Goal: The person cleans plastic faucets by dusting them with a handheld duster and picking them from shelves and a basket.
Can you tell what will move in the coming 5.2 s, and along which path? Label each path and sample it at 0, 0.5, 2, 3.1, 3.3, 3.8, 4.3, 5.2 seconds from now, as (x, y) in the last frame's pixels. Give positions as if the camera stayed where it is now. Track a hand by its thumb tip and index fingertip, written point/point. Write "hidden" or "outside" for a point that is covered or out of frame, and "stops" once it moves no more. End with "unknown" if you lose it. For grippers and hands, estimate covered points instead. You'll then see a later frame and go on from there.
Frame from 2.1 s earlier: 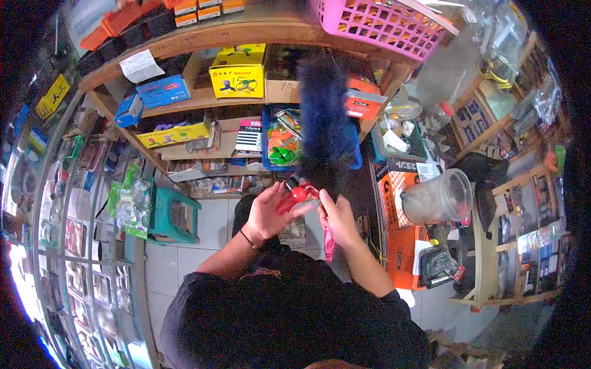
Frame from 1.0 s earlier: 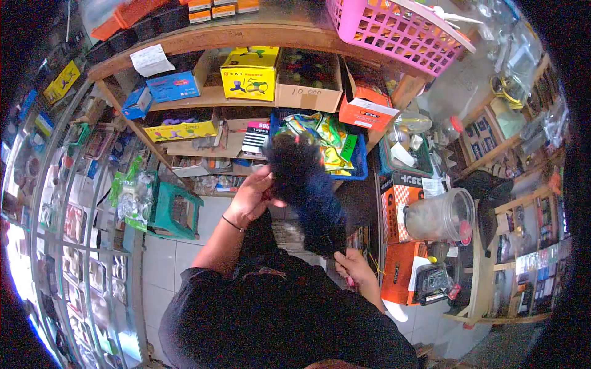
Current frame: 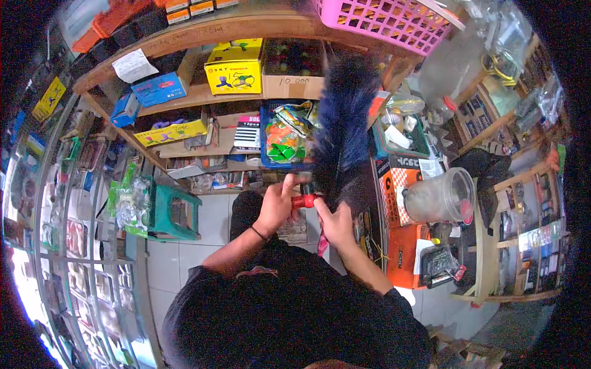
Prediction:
dark feather duster with pink handle: (344, 138) (386, 141) (294, 181) (264, 190) (275, 181) (273, 186) (279, 194) (290, 180)
red plastic faucet with black handle: (304, 200) (317, 191) (251, 170) (217, 179) (231, 168) (233, 171) (237, 168) (242, 162)
left hand: (290, 174)/(304, 182) (282, 177)/(300, 175) (237, 152)/(260, 145) (198, 162)/(217, 149) (195, 161)/(221, 149) (205, 157)/(232, 146) (221, 146)/(249, 138) (214, 144)/(244, 136)
right hand: (315, 201)/(319, 214) (333, 192)/(340, 214) (323, 238)/(325, 241) (310, 238)/(312, 237) (305, 238)/(305, 238) (312, 234)/(314, 240) (323, 239)/(327, 244) (323, 235)/(327, 243)

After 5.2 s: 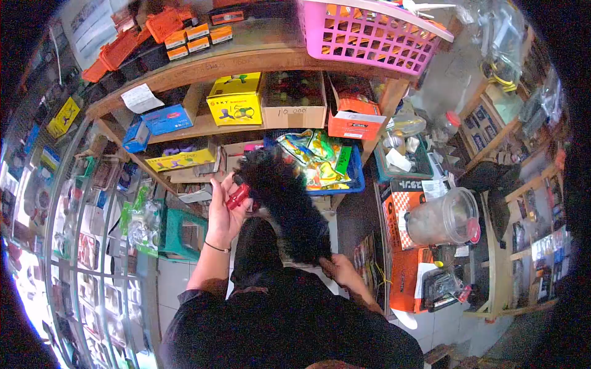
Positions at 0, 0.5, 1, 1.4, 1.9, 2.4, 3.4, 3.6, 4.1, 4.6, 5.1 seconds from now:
dark feather duster with pink handle: (289, 208) (278, 216) (270, 228) (281, 214) (276, 228) (270, 244) (242, 231) (179, 249) (152, 295) (172, 283) (214, 264)
red plastic faucet with black handle: (238, 195) (225, 200) (227, 203) (228, 206) (226, 217) (263, 194) (174, 232) (119, 256) (128, 270) (137, 284) (147, 297)
left hand: (212, 178)/(240, 169) (206, 179)/(234, 169) (206, 185)/(233, 176) (201, 191)/(226, 179) (204, 194)/(232, 184) (213, 192)/(240, 182) (151, 216)/(172, 204) (105, 246)/(113, 233) (88, 300)/(91, 283) (98, 305)/(98, 283) (127, 296)/(130, 271)
right hand: (320, 262)/(325, 269) (317, 261)/(321, 266) (318, 262)/(325, 271) (315, 263)/(322, 272) (319, 267)/(324, 272) (322, 273)/(329, 280) (280, 279)/(285, 288) (229, 283)/(241, 294) (187, 304)/(202, 307) (211, 278)/(227, 279) (266, 261)/(279, 257)

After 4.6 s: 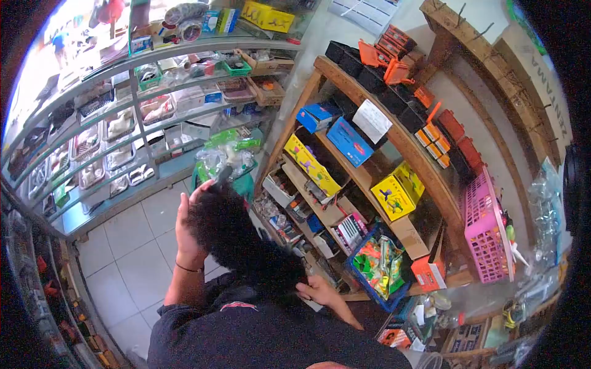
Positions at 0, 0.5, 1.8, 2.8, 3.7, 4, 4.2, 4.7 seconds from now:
dark feather duster with pink handle: (248, 249) (293, 272) (350, 259) (288, 221) (353, 262) (354, 277) (348, 282) (364, 288)
red plastic faucet with black handle: (270, 240) (263, 258) (334, 224) (258, 175) (349, 225) (356, 248) (354, 259) (371, 250)
left hand: (180, 193)/(211, 180) (247, 238)/(272, 223) (323, 201)/(340, 205) (253, 151)/(276, 160) (344, 199)/(359, 211) (349, 223)/(366, 233) (355, 235)/(372, 241) (371, 244)/(375, 240)
right hand: (295, 284)/(304, 295) (332, 306)/(339, 310) (345, 310)/(342, 318) (288, 266)/(288, 281) (337, 310)/(332, 321) (345, 322)/(343, 332) (352, 325)/(349, 335) (354, 325)/(347, 336)

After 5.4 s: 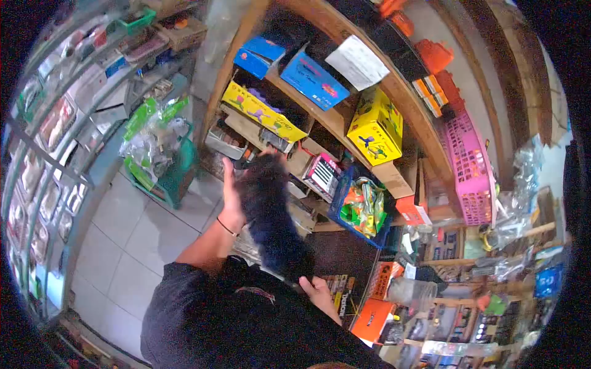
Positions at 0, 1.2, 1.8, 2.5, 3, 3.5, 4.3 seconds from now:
dark feather duster with pink handle: (274, 223) (264, 217) (302, 218) (284, 215) (302, 225) (312, 225) (293, 217)
red plastic faucet with black handle: hidden (289, 169) (271, 180) (276, 181) (281, 181) (280, 180) (284, 163)
left hand: (228, 156)/(271, 152) (234, 142)/(283, 140) (237, 149)/(287, 149) (261, 139)/(320, 143) (253, 141)/(304, 148) (248, 145)/(303, 150) (271, 144)/(320, 151)
right hand: (301, 278)/(299, 289) (289, 281)/(288, 291) (288, 284)/(280, 293) (291, 283)/(286, 290) (287, 289)/(280, 293) (299, 289)/(294, 299) (301, 280)/(297, 293)

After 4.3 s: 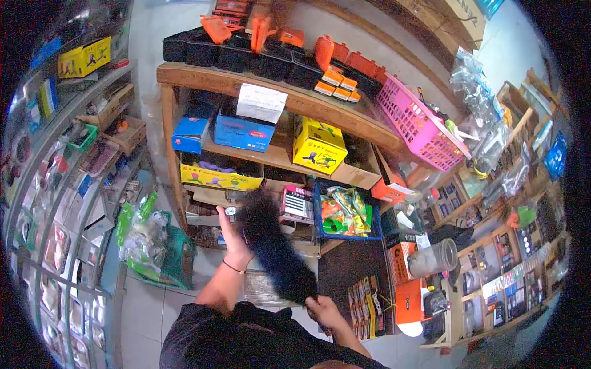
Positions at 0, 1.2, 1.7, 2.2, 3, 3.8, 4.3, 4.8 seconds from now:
dark feather duster with pink handle: (275, 253) (282, 246) (310, 213) (286, 150) (280, 157) stops
red plastic faucet with black handle: (235, 216) (284, 202) (268, 199) (230, 275) (267, 246) (343, 245) (365, 226) (361, 220)
brown cardboard box marked 10.000: (357, 165) (357, 165) (357, 165) (357, 165) (357, 165) (360, 166) (359, 175) (359, 181)
left hand: (218, 206)/(259, 193) (258, 186)/(285, 185) (245, 186)/(280, 179) (208, 273)/(237, 255) (253, 229)/(283, 231) (363, 176)/(363, 164) (362, 197)/(356, 189) (378, 211)/(381, 196)
right hand: (305, 301)/(308, 313) (312, 286)/(314, 299) (321, 247)/(319, 258) (287, 162)/(291, 159) (280, 250)/(287, 230) (367, 242)/(357, 232) (390, 219)/(378, 213) (380, 218)/(377, 205)

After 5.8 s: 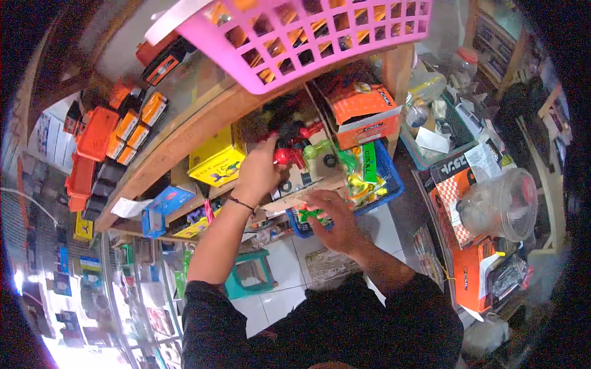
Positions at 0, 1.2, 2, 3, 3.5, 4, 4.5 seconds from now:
red plastic faucet with black handle: (286, 155) (288, 166) stops
left hand: (281, 167)/(274, 139) (268, 173)/(264, 155) (272, 307)/(275, 303) (284, 275)/(289, 275) (272, 263)/(279, 259) (260, 236)/(266, 240) (249, 245)/(259, 250)
right hand: (313, 218)/(309, 197) (321, 252)/(318, 237) (363, 315)/(364, 311) (365, 282)/(367, 274) (396, 204)/(395, 205) unknown

